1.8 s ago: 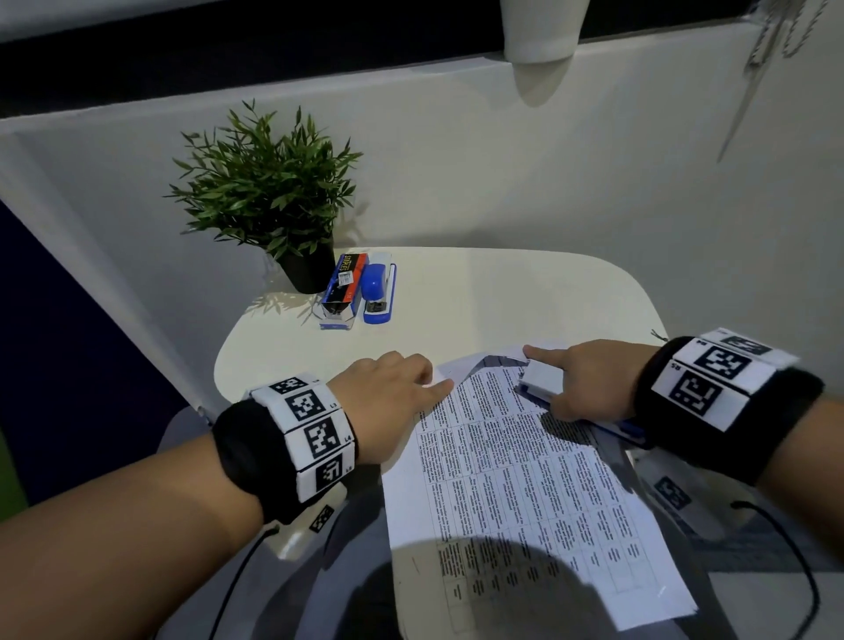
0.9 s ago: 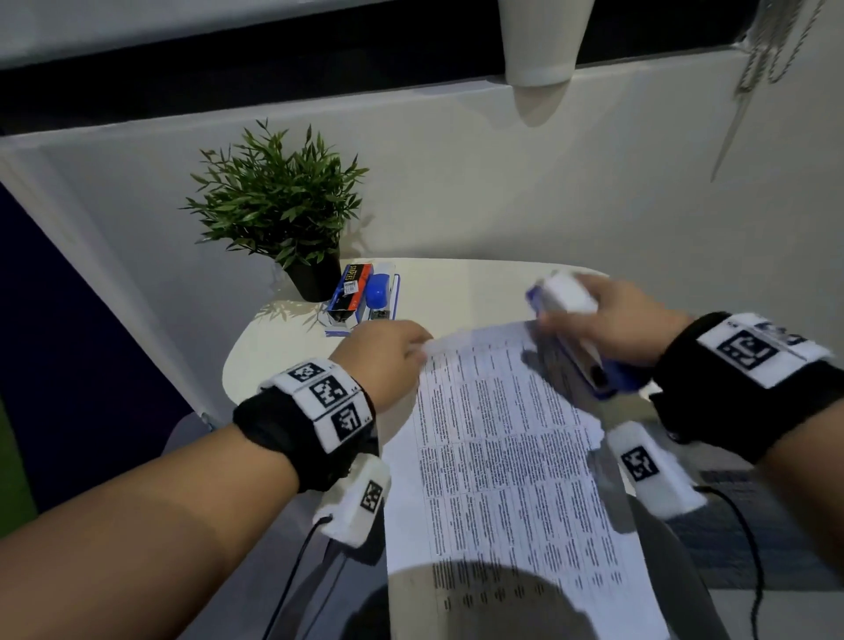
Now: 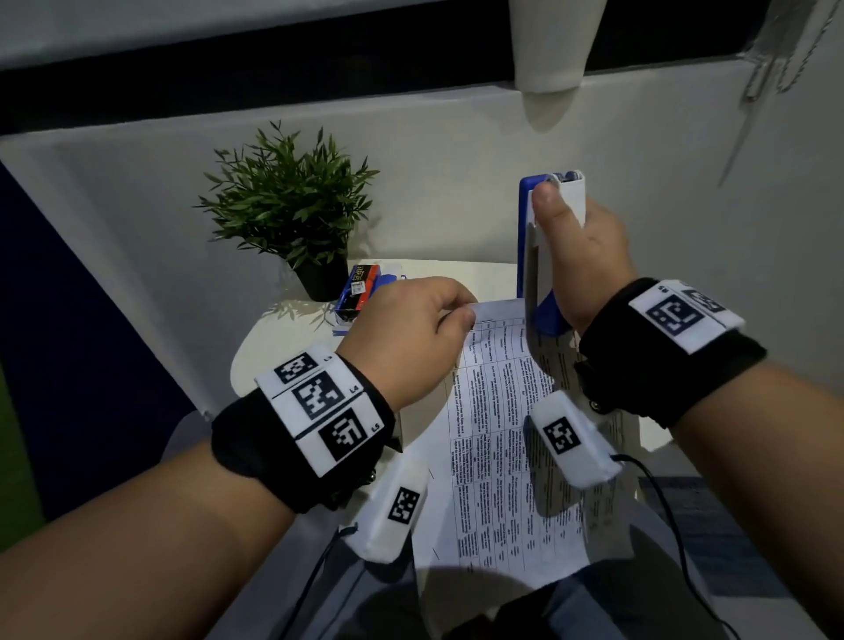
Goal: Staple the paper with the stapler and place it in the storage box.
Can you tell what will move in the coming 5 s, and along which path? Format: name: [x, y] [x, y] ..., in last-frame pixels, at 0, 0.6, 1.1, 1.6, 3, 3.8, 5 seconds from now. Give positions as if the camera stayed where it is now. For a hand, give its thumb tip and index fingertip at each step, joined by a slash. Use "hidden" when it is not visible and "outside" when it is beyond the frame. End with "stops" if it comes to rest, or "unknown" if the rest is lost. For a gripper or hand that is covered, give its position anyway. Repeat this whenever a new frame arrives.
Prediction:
printed paper sheets: [514, 449] [499, 434] [490, 443] [459, 447] [460, 467] [439, 510] [439, 495]
large blue and white stapler: [545, 251] [573, 238] [567, 257] [624, 263] hidden [577, 375] [577, 377]
left hand: [469, 301]/[476, 303] [468, 289]/[473, 293] [459, 304]/[466, 310] [396, 316]/[401, 319] [426, 368]/[434, 381] [424, 417]/[424, 431] [436, 371]/[434, 372]
right hand: [543, 181]/[537, 234] [593, 141]/[547, 199] [599, 181]/[547, 217] [636, 176]/[613, 236] [494, 363]/[502, 375] [479, 428]/[474, 427] [549, 343]/[610, 369]

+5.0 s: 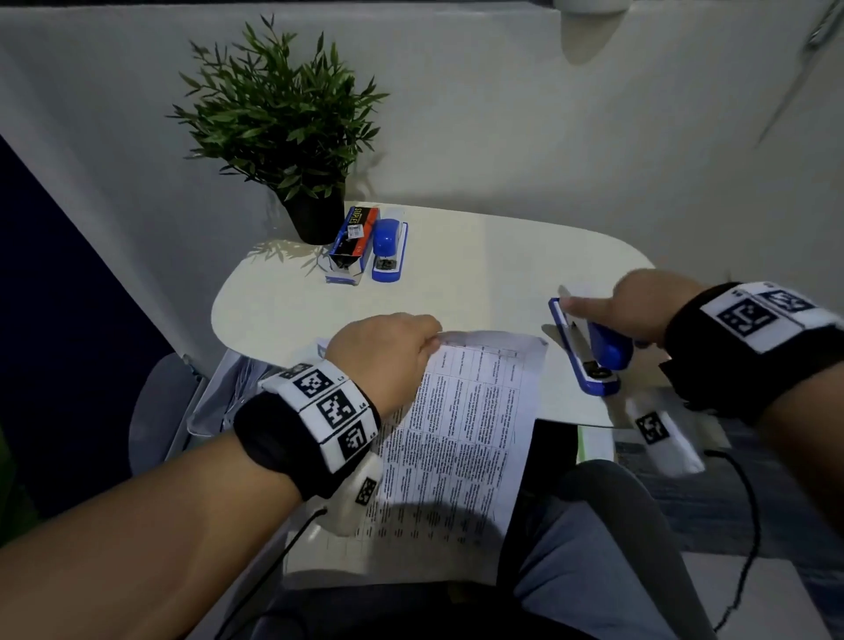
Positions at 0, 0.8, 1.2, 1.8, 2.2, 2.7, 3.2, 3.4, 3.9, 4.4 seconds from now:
printed paper sheets: [435, 455] [461, 452] [465, 441] [463, 439] [447, 460] [443, 432] [449, 420] [449, 421] [465, 421] [455, 414]
large blue and white stapler: [589, 343] [577, 212] [546, 260] [561, 254] [564, 252] [591, 331] stops
left hand: [440, 327]/[437, 327] [485, 315]/[463, 332] [484, 306]/[466, 326] [490, 307]/[458, 337] [468, 319]/[441, 342] [450, 316]/[443, 325] [442, 304]/[422, 322] [445, 304]/[455, 297] [480, 305]/[476, 305] [468, 297]/[462, 297]
right hand: [563, 305]/[625, 337] [569, 141]/[560, 179] [537, 224]/[538, 230] [581, 191]/[537, 239] [592, 182]/[552, 237] [571, 301]/[594, 325] [510, 304]/[507, 284] [506, 319]/[521, 302] [496, 309]/[503, 310] [475, 303]/[472, 317]

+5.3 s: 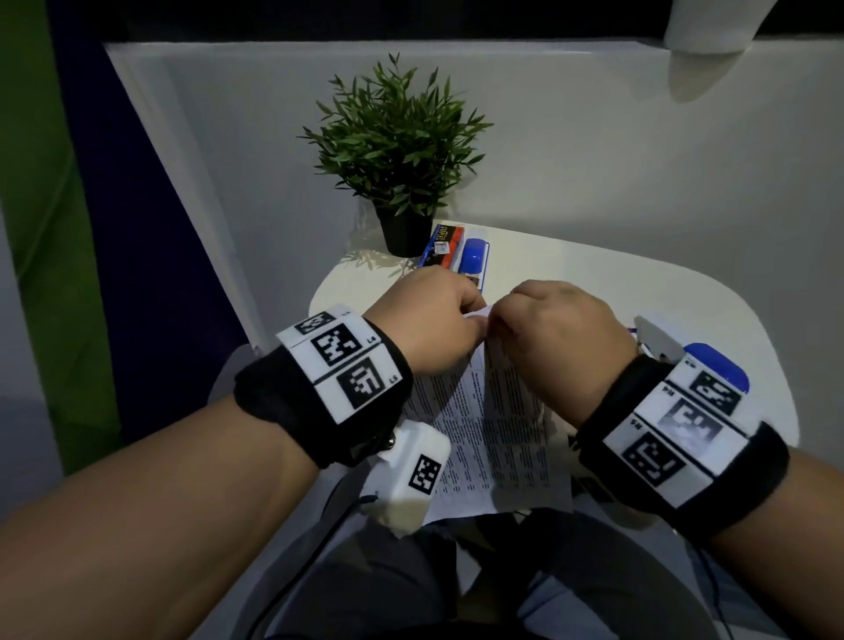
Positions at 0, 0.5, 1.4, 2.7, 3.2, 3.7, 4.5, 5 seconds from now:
printed paper sheets: [485, 422] [449, 426] [113, 362] [476, 401] [610, 417] [633, 440] [601, 430] [606, 437]
large blue and white stapler: [692, 359] [692, 359] [692, 359] [692, 359] [706, 404] [770, 211] [669, 255] [699, 243]
left hand: [494, 310]/[481, 328] [447, 307]/[449, 316] [32, 291]/[46, 290] [463, 284]/[461, 296] [617, 322]/[605, 336] [660, 311]/[644, 325] [657, 314]/[619, 314] [685, 329]/[647, 301]
right hand: [508, 346]/[511, 343] [454, 315]/[458, 317] [271, 314]/[266, 319] [559, 270]/[586, 306] [672, 368]/[698, 384] [796, 148]/[744, 173] [723, 198]/[640, 256] [796, 144]/[649, 247]

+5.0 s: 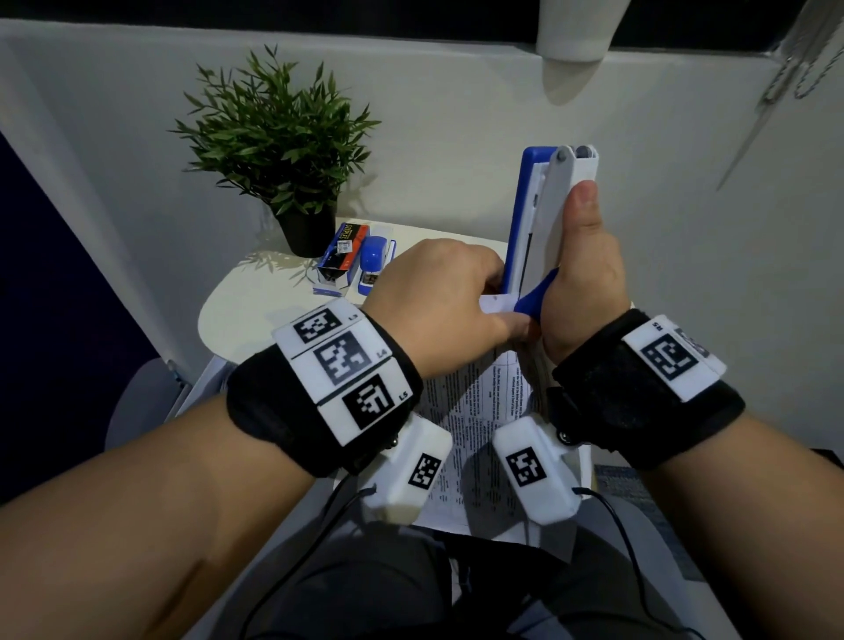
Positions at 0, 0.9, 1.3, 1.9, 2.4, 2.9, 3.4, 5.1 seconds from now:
printed paper sheets: [477, 422] [447, 420] [452, 419] [449, 443] [436, 439] [203, 394] outside [217, 380]
large blue and white stapler: [545, 235] [550, 344] [562, 347] [577, 350] [577, 350] [577, 350] hidden hidden
left hand: [537, 315]/[510, 291] [461, 317]/[459, 313] [472, 315]/[471, 316] [446, 347]/[442, 358] [435, 341]/[423, 350] [158, 308]/[150, 304] outside [182, 371]/[179, 370]
right hand: [579, 143]/[505, 240] [528, 308]/[548, 338] [472, 332]/[466, 314] [506, 351]/[504, 363] [462, 343]/[453, 338] [291, 338]/[309, 278] [210, 381]/[222, 304] [205, 392]/[215, 303]

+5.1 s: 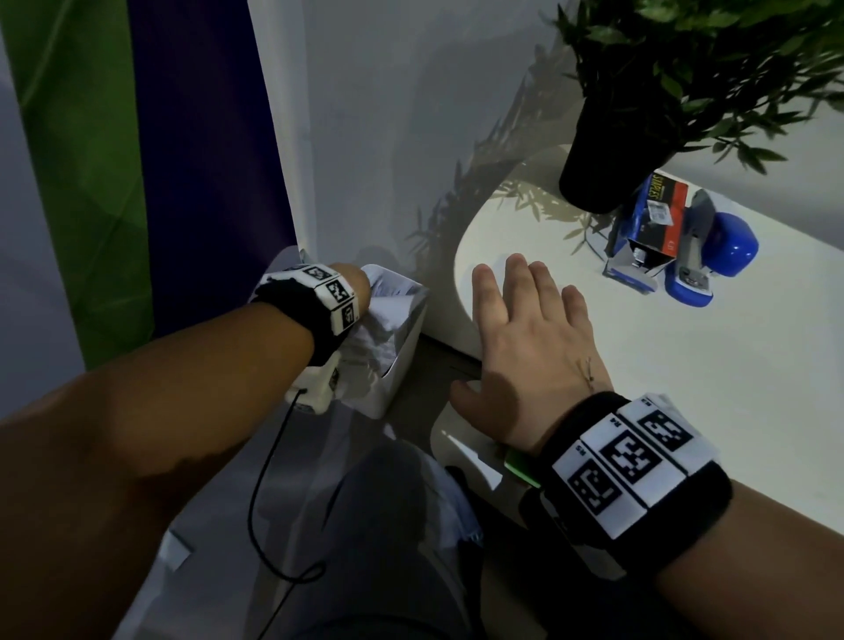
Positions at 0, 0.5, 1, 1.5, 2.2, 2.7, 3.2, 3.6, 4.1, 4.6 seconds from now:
left hand: [359, 293]/[351, 289] [382, 287]/[369, 287] [397, 282]/[394, 271] [374, 325]/[364, 308] [381, 347]/[388, 317] [395, 370]/[399, 332] [376, 386]/[374, 357] [372, 349]/[372, 312] [629, 382]/[616, 295] [652, 410]/[635, 314]
right hand: [447, 373]/[484, 254] [437, 381]/[481, 254] [431, 397]/[482, 270] [437, 391]/[482, 271] [441, 395]/[490, 285] [443, 384]/[493, 283] [450, 394]/[496, 281] [438, 384]/[482, 256] [614, 411]/[635, 326] outside

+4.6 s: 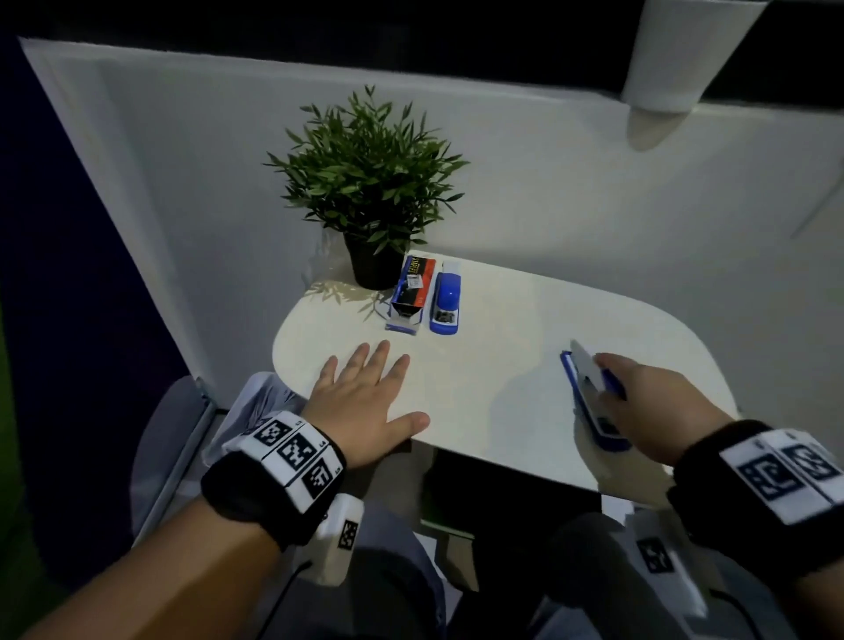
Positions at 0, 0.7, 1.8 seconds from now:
large blue and white stapler: [596, 393] [483, 312] [464, 300]
left hand: [423, 412]/[406, 351] [418, 420]/[389, 309] [421, 419]/[401, 304]
right hand: [597, 388]/[598, 370] [468, 312]/[494, 283] [462, 342]/[472, 276]

